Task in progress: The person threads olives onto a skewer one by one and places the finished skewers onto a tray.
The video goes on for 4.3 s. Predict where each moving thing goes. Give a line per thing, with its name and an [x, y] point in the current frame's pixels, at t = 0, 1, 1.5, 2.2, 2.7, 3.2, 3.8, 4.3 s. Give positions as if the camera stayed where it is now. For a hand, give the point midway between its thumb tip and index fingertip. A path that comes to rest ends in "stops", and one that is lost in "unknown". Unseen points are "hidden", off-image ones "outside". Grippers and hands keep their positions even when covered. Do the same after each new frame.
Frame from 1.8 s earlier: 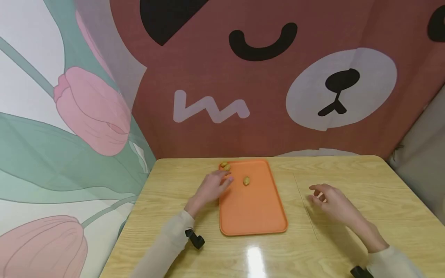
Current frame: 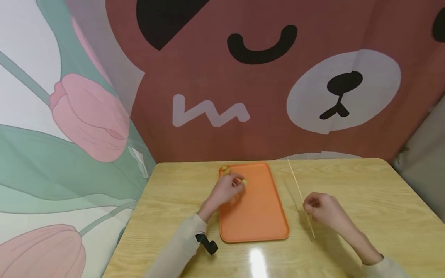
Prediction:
wooden skewer: [301, 198] [269, 176] [261, 187] [259, 188] [259, 189] [258, 188] [256, 190] [255, 192]
green olive: [244, 181] [235, 171] [224, 161] [224, 160] [227, 163] [228, 161] [227, 164] [229, 168]
left hand: [247, 182] [237, 173] [228, 165] [226, 166] [229, 168] [230, 166] [230, 163] [231, 171]
right hand: [306, 207] [287, 191] [283, 202] [279, 204] [277, 205] [275, 205] [273, 208] [272, 209]

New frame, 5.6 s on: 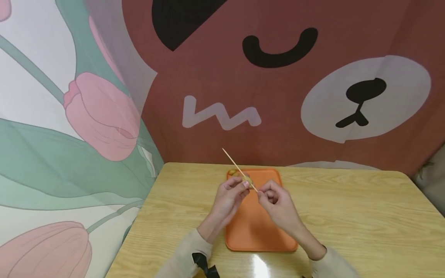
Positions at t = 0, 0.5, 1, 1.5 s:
wooden skewer: [249, 181] [260, 187] [286, 186] [300, 183]
green olive: [248, 181] [260, 188] [287, 189] [300, 188]
left hand: [250, 182] [261, 187] [240, 173] [237, 172]
right hand: [260, 195] [271, 198] [300, 202] [314, 201]

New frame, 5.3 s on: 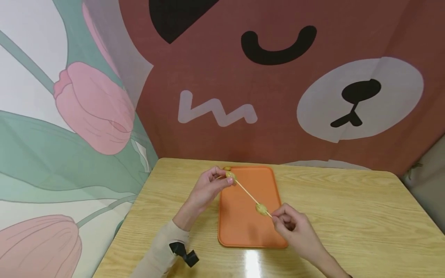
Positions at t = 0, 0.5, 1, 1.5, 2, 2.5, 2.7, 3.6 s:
wooden skewer: [258, 203] [251, 196] [243, 189] [245, 186] [254, 189] [276, 186] stops
green olive: [261, 208] [253, 200] [245, 194] [247, 190] [257, 193] [278, 191] stops
green olive: [231, 177] [230, 173] [231, 175] [237, 176] [246, 181] [268, 177] [272, 175] [272, 176]
left hand: [231, 179] [232, 177] [232, 178] [238, 179] [248, 181] [237, 168] [232, 164] [231, 169]
right hand: [274, 220] [265, 212] [254, 206] [256, 202] [269, 206] [290, 204] [293, 202] [294, 202]

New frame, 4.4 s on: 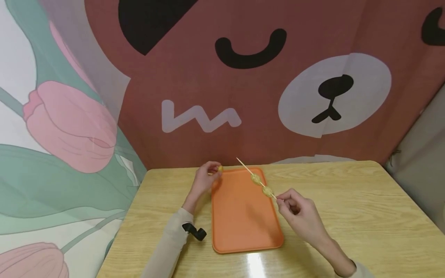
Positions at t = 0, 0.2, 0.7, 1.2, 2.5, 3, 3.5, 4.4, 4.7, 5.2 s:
wooden skewer: hidden [264, 186] [261, 189] [259, 190] stops
green olive: hidden [268, 191] [265, 194] [263, 196] [264, 197] [263, 198] stops
green olive: hidden [256, 179] [252, 181] [251, 184] stops
yellow-brown olive: hidden [224, 166] [227, 161] [225, 159] [226, 157] [226, 157] [231, 161] [231, 164] [233, 166] [238, 169]

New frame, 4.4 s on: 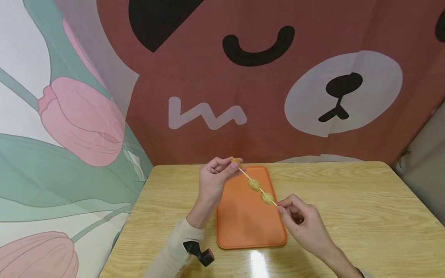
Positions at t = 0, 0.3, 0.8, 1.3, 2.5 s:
yellow-brown olive: [236, 161] [238, 163] [243, 166] [247, 168] [246, 163]
left hand: [238, 163] [239, 165] [243, 170] [246, 170] [227, 172]

